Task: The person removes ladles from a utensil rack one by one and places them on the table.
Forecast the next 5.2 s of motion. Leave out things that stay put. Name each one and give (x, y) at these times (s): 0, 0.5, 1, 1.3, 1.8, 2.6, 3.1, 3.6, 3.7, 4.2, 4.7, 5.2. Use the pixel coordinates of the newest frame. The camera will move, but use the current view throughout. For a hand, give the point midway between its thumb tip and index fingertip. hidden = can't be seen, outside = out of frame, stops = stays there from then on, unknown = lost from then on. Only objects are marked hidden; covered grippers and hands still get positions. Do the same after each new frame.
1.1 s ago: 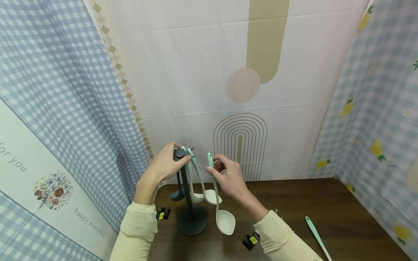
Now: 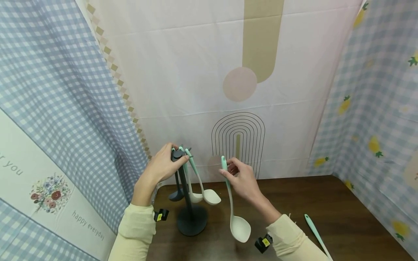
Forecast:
white ladle with mint handle: (231, 201) (237, 201) (243, 204) (246, 205) (250, 207) (256, 211) (261, 214) (266, 216) (266, 217) (271, 219) (276, 223) (280, 228)
right hand: (222, 169) (229, 169) (235, 170) (238, 171) (241, 172) (247, 176) (251, 178) (256, 182) (257, 182) (261, 184) (267, 189) (271, 195)

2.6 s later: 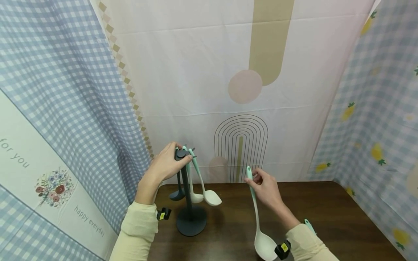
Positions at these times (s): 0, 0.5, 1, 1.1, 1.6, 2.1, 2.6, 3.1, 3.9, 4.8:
white ladle with mint handle: (257, 215) (262, 218) (266, 220) (267, 221) (271, 223) (277, 228) (281, 232) (287, 235) (297, 240) (302, 244)
right hand: (249, 179) (253, 181) (258, 185) (259, 185) (263, 188) (268, 193) (272, 199) (278, 205) (288, 214) (294, 221)

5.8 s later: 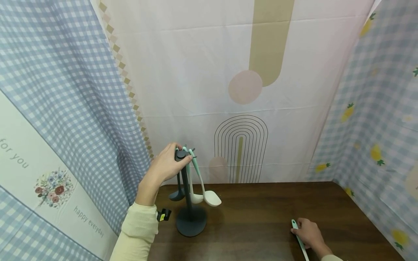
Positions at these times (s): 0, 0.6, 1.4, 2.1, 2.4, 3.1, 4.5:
left hand: (189, 153) (188, 153) (189, 153) (190, 152) (184, 151) (178, 152) (177, 150)
right hand: (295, 229) (295, 230) (295, 231) (291, 210) (288, 199) (276, 187) (245, 174)

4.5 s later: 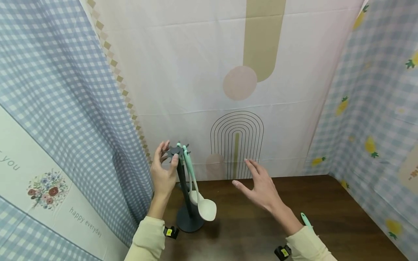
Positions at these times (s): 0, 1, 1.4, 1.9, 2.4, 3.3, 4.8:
white ladle with mint handle: (195, 184) (195, 184) (195, 184) (186, 189) (187, 190) (191, 194) (194, 201)
right hand: (241, 170) (206, 163) (193, 164) (185, 165) (185, 166) (186, 169) (188, 169)

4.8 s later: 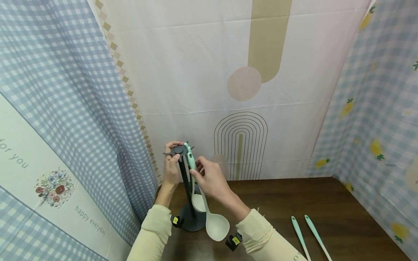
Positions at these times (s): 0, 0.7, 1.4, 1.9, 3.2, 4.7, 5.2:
white ladle with mint handle: (204, 198) (203, 197) (205, 196) (211, 195) (235, 195) (256, 204) (260, 209)
right hand: (193, 169) (194, 169) (198, 167) (205, 168) (231, 165) (254, 171) (257, 174)

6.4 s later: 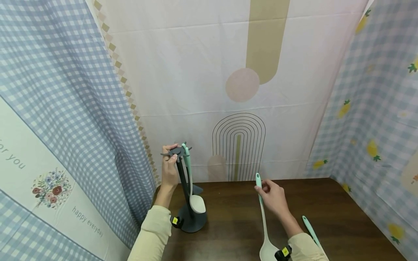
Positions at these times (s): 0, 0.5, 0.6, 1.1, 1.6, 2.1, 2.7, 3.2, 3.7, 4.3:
white ladle with mint handle: (264, 220) (267, 227) (267, 227) (270, 231) (271, 235) (273, 239) (274, 241) (275, 242) stops
right hand: (259, 186) (261, 193) (262, 194) (263, 200) (264, 206) (265, 212) (268, 218) (270, 222) (270, 224) (269, 228)

